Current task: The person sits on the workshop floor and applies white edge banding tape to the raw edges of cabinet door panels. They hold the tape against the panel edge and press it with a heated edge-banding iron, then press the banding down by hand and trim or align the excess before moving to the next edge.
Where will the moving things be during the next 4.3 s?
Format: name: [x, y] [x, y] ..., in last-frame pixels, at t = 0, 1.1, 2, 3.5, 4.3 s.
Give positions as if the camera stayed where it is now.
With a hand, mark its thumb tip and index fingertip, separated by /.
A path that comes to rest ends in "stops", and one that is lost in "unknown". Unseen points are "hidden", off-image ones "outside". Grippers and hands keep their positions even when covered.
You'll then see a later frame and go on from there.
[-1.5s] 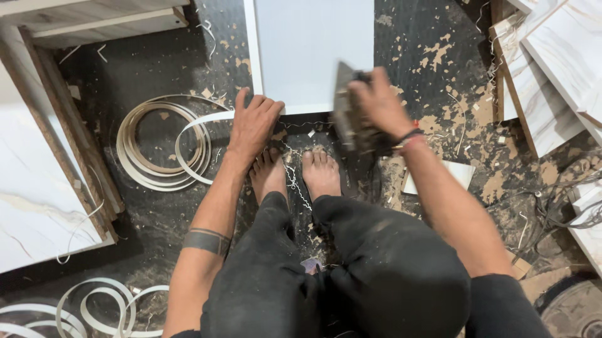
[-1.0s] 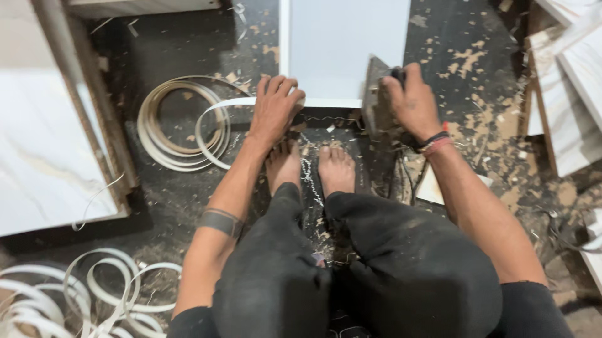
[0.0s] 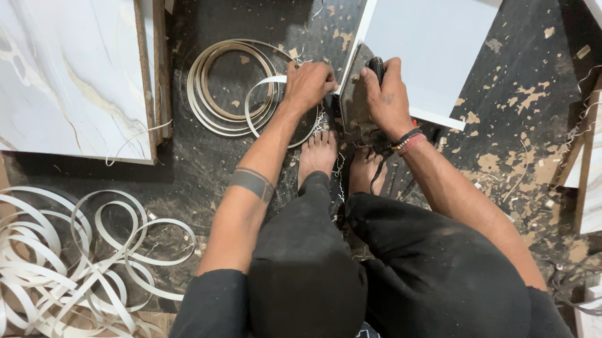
black-handled clothes iron: [361, 92] [362, 91] [410, 107] [504, 222] [504, 222]
white drawer box: [423, 54] [423, 54] [423, 54] [420, 46] [414, 47]
left hand: [336, 86]/[331, 86] [317, 127]/[316, 118] [342, 100]/[349, 84] [366, 82]/[371, 66] [362, 114]/[377, 88]
right hand: [366, 70]/[384, 74] [365, 67]/[382, 70] [414, 90]/[434, 91] [373, 87]/[381, 98] [404, 89]/[411, 104]

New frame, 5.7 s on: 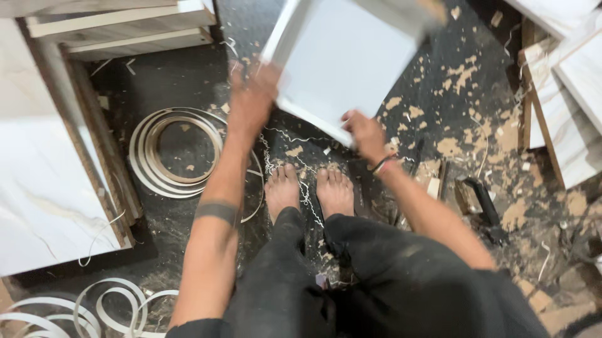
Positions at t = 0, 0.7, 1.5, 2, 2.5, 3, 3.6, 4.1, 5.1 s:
black-handled clothes iron: [478, 207] [478, 207] [478, 207] [478, 207] [478, 207] [478, 207] [478, 207] [468, 198] [365, 123]
coil of white edge banding tape: [179, 154] [187, 154] [184, 160] [191, 156] [193, 150] [197, 152] [196, 151] [195, 151] [188, 151]
left hand: [264, 85]/[274, 63] [239, 178]/[239, 162] [286, 138]/[279, 129] [323, 154]/[322, 140] [298, 134]/[301, 124] [338, 137]/[349, 125] [339, 137]/[349, 129] [339, 137]/[350, 128] [316, 132]/[320, 127]
right hand: [348, 108]/[338, 113] [373, 119]/[369, 112] [350, 131]/[342, 126] [341, 155]/[341, 141] [388, 133]/[389, 120] [388, 133]/[389, 121] [481, 174]/[491, 166] [471, 183]/[478, 185] [369, 103]/[386, 107]

